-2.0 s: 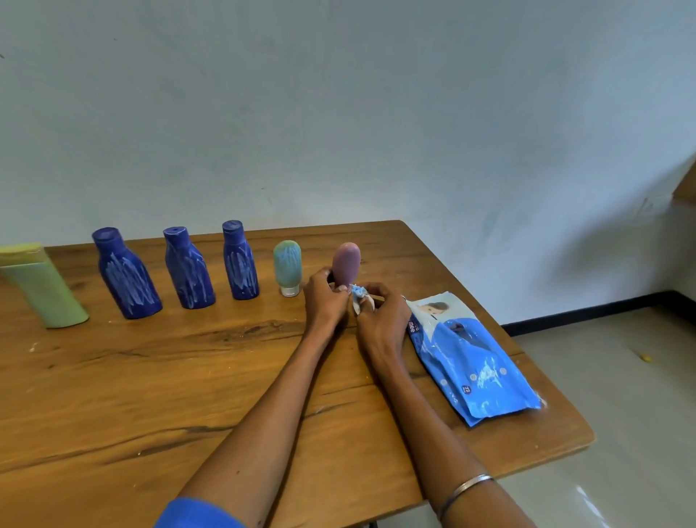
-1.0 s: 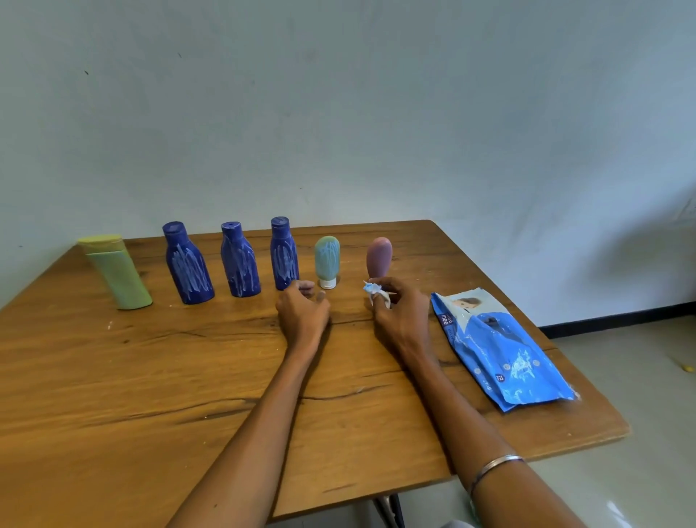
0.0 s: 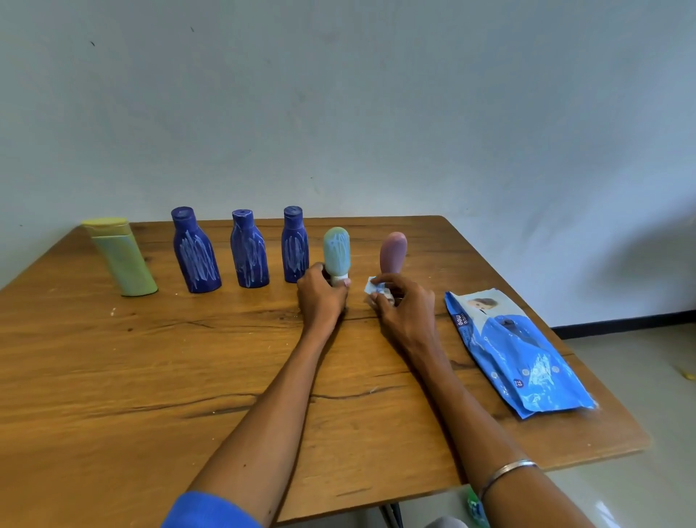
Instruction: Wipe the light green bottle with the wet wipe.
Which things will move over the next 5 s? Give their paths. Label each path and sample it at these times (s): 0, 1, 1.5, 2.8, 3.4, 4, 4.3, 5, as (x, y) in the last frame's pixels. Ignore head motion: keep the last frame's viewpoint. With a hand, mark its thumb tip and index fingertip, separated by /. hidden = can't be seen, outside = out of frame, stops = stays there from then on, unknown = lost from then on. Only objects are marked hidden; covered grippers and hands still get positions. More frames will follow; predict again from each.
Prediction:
small light green squeeze bottle: (337, 255) (322, 325) (325, 326) (318, 305) (311, 299) (321, 300) (308, 299) (316, 301)
crumpled white wet wipe: (377, 288) (349, 363) (341, 339) (333, 308) (324, 313) (335, 285) (312, 329) (318, 315)
left hand: (351, 280)/(334, 269) (333, 359)/(328, 342) (337, 363)/(336, 350) (327, 338)/(326, 326) (321, 330)/(320, 318) (329, 331)/(325, 316) (320, 329)/(319, 316) (322, 338)/(326, 322)
right hand: (375, 295)/(375, 275) (340, 363)/(339, 343) (347, 341)/(349, 324) (338, 308)/(339, 299) (333, 312)/(324, 303) (332, 286)/(333, 270) (321, 329)/(314, 314) (318, 317)/(316, 298)

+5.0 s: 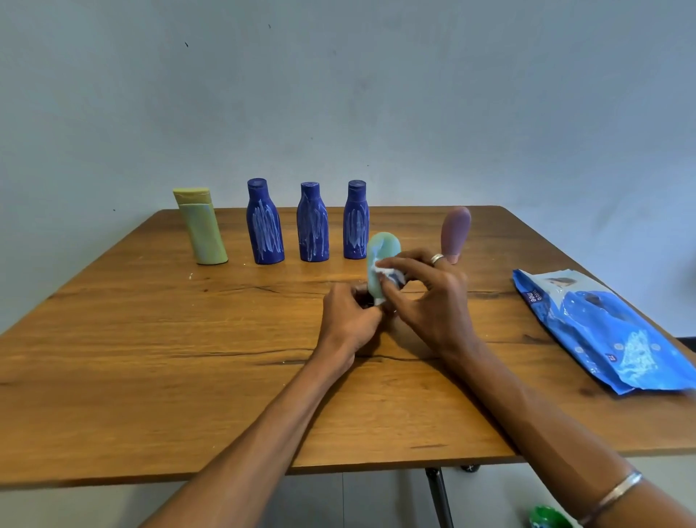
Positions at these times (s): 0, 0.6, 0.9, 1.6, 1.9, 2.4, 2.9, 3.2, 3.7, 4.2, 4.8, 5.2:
small light green squeeze bottle: (382, 266) (388, 266) (398, 276) (389, 266) (381, 262) (368, 259) (372, 257) (370, 254) (374, 252) (373, 251) (363, 252) (363, 251)
crumpled white wet wipe: (386, 275) (385, 277) (407, 245) (380, 285) (376, 292) (386, 279) (386, 280) (388, 285) stops
left hand: (386, 304)/(390, 289) (384, 309)/(392, 295) (399, 312)/(399, 298) (389, 311)/(391, 298) (378, 309)/(385, 287) (387, 290)/(371, 279) (387, 297)/(376, 278) (379, 290)/(372, 273) (378, 285)/(376, 270) (378, 283)/(376, 269) stops
right hand: (385, 277)/(384, 259) (382, 277)/(381, 256) (407, 249)/(412, 232) (382, 300)/(376, 278) (379, 303)/(370, 288) (384, 284)/(379, 267) (385, 284)/(387, 267) (388, 287)/(394, 276) (390, 284)/(391, 279) (389, 281)/(392, 276) (394, 286)/(383, 286) (394, 289)/(385, 283)

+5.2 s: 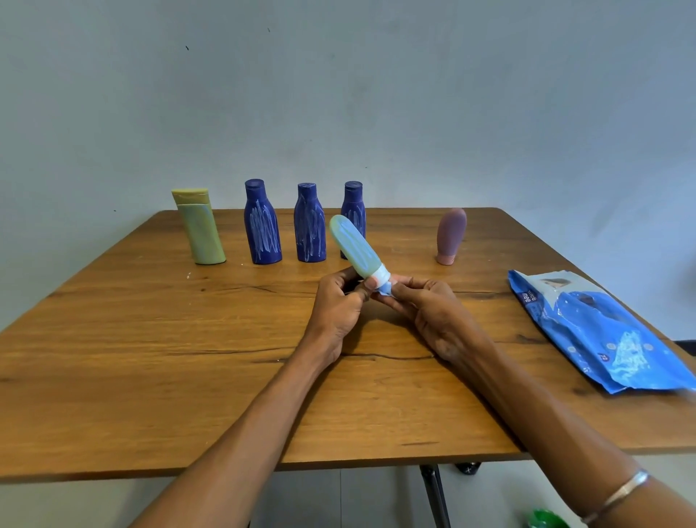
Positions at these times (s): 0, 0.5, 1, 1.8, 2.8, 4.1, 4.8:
small light green squeeze bottle: (359, 250) (357, 250) (359, 252) (364, 250) (387, 271) (387, 274) (379, 271)
crumpled white wet wipe: (386, 288) (389, 286) (380, 286) (386, 276) (412, 244) (396, 242) (377, 266)
left hand: (373, 278)/(376, 269) (370, 281)/(376, 265) (368, 284)/(375, 271) (375, 278)/(375, 267) (393, 307)/(391, 298) (392, 312)/(386, 300) (386, 307)/(381, 296)
right hand: (389, 289)/(381, 283) (392, 286)/(381, 284) (381, 280)/(383, 272) (382, 280)/(384, 262) (408, 246)/(413, 230) (401, 251)/(402, 230) (384, 280)/(377, 259)

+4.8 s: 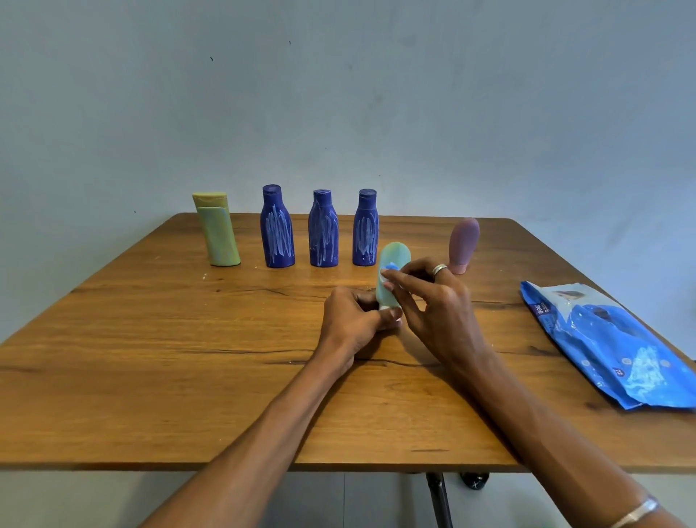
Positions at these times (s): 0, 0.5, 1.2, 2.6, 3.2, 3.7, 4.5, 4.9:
small light green squeeze bottle: (391, 278) (396, 275) (395, 277) (395, 271) (385, 262) (391, 266) (403, 289) (407, 283)
crumpled white wet wipe: (389, 272) (392, 281) (395, 270) (380, 278) (381, 284) (401, 277) (410, 262) (418, 253)
left hand: (397, 314)/(393, 302) (400, 313)/(395, 300) (401, 312)/(394, 303) (384, 312)/(393, 303) (393, 302)/(387, 288) (399, 305)/(392, 294) (407, 316)/(399, 296) (405, 313)/(395, 291)
right hand: (396, 286)/(390, 266) (400, 285)/(397, 268) (400, 284)/(397, 264) (381, 289)/(376, 273) (400, 290)/(387, 277) (407, 279)/(404, 262) (407, 266)/(401, 249) (421, 257)/(416, 236)

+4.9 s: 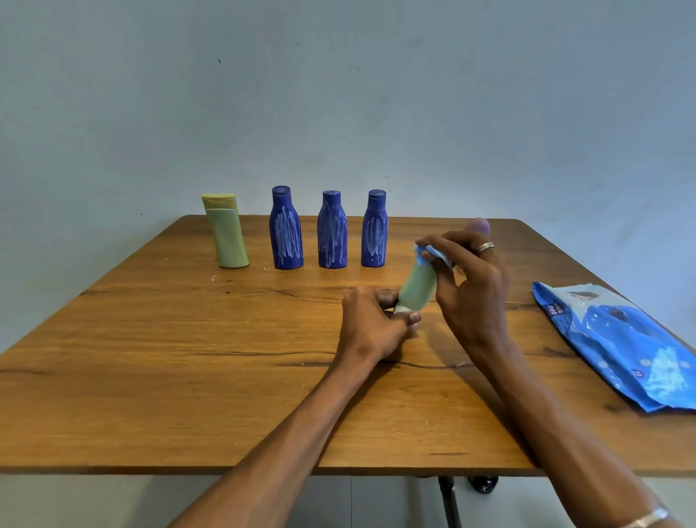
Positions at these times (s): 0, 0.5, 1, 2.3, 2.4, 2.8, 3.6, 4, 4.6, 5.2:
small light green squeeze bottle: (419, 284) (416, 278) (398, 267) (413, 284) (410, 285) (407, 273) (402, 260) (414, 252) (426, 244) (425, 242)
crumpled white wet wipe: (431, 254) (444, 251) (425, 287) (412, 259) (408, 261) (394, 282) (413, 282) (439, 269) (457, 263) (441, 265)
left hand: (417, 314)/(406, 292) (414, 317)/(404, 299) (406, 305)/(400, 295) (417, 317)/(410, 305) (417, 317)/(410, 305) (408, 312)/(406, 305) (407, 290)/(393, 272) (419, 279)/(401, 260) (432, 268)/(410, 253) (397, 269)/(391, 263)
right hand: (433, 258)/(429, 236) (442, 246)/(439, 240) (416, 290)/(416, 285) (418, 274)/(419, 248) (416, 272)/(416, 251) (407, 295)/(402, 272) (422, 287)/(418, 273) (443, 273)/(442, 261) (458, 265)/(462, 255) (444, 268)/(445, 257)

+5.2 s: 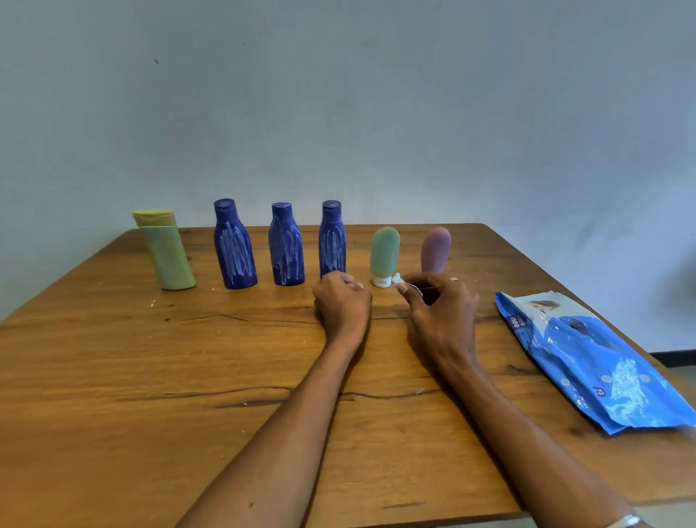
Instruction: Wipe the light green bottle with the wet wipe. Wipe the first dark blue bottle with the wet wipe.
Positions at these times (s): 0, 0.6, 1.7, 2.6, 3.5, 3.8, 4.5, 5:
slim dark blue bottle: (333, 241) (333, 241) (331, 254) (314, 273) (319, 278) (331, 283) stops
crumpled white wet wipe: (399, 280) (359, 269) (356, 282) (330, 317) (341, 313) (349, 288) (344, 276) (341, 275)
left hand: (357, 284)/(351, 277) (344, 285)/(322, 268) (344, 291)/(337, 280) (324, 316)/(320, 304) (326, 317)/(320, 295) (333, 324)/(329, 301) (332, 328)/(329, 304) (332, 328)/(329, 308)
right hand: (403, 283)/(404, 271) (361, 269)/(362, 263) (355, 280)/(359, 277) (333, 321)/(333, 311) (346, 315)/(343, 306) (355, 296)/(354, 281) (353, 284)/(354, 269) (346, 276)/(347, 263)

